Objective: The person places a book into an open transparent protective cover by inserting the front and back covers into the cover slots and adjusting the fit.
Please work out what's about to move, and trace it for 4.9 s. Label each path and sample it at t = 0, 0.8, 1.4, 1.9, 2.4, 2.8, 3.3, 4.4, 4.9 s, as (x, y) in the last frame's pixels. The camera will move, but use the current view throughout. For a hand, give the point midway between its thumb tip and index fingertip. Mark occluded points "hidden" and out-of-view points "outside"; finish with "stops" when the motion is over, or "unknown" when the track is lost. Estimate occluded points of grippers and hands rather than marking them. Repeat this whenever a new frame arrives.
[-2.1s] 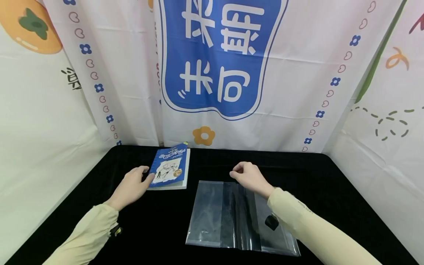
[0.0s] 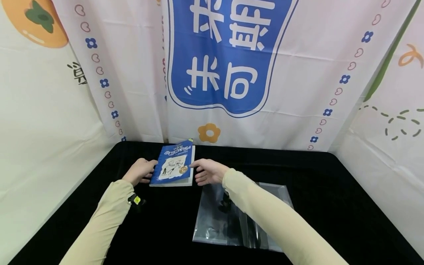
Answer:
left hand: (149, 164) (149, 164) (151, 165) (151, 165) (150, 164) (150, 165) (151, 166) (157, 169) (158, 171)
right hand: (188, 168) (189, 166) (188, 167) (187, 168) (178, 168) (178, 170) (178, 167) (181, 167) (183, 169)

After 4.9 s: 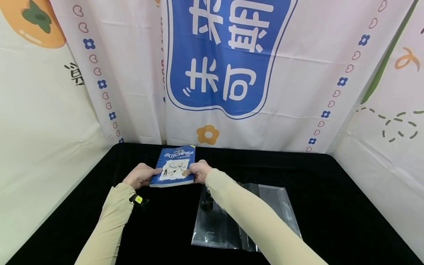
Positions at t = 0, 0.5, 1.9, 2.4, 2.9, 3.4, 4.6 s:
blue paperback book: (175, 165) (175, 165) (180, 163) (183, 163) (188, 164) (195, 164) (208, 163)
left hand: (156, 173) (156, 173) (161, 169) (163, 169) (169, 170) (175, 170) (186, 169)
right hand: (181, 171) (181, 171) (187, 170) (190, 170) (196, 171) (201, 172) (215, 170)

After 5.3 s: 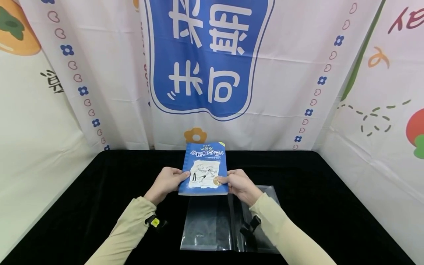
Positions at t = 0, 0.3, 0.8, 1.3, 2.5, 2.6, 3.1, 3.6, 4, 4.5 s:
blue paperback book: (204, 169) (206, 169) (212, 172) (218, 174) (229, 184) (229, 184) (230, 185) (236, 190) (237, 192) (246, 198)
left hand: (183, 175) (185, 176) (191, 179) (196, 181) (207, 190) (207, 190) (208, 191) (213, 196) (215, 199) (221, 206)
right hand: (212, 177) (214, 178) (221, 181) (226, 184) (236, 195) (235, 196) (237, 196) (241, 185) (242, 188) (251, 191)

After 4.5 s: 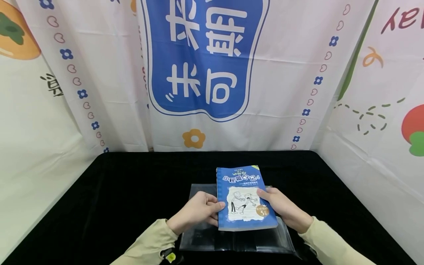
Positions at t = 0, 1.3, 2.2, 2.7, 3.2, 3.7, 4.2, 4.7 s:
blue paperback book: (244, 198) (254, 206) (258, 213) stops
left hand: (220, 206) (226, 214) (227, 219) (227, 219) (228, 223) (228, 225) (229, 227) (221, 224)
right hand: (249, 191) (261, 201) (268, 213) (271, 219) (272, 216) (273, 208) (272, 204) (252, 189)

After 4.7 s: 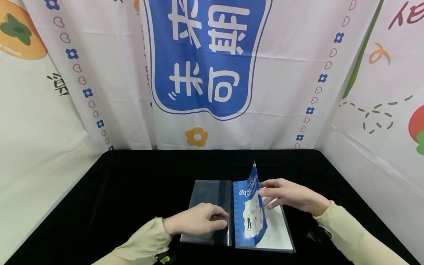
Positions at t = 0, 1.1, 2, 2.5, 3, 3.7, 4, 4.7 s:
left hand: (223, 221) (209, 212) (206, 214) (205, 217) (206, 216) (206, 215) stops
right hand: (254, 187) (242, 189) (233, 188) (224, 192) (221, 199) (224, 200) (225, 200) (230, 200)

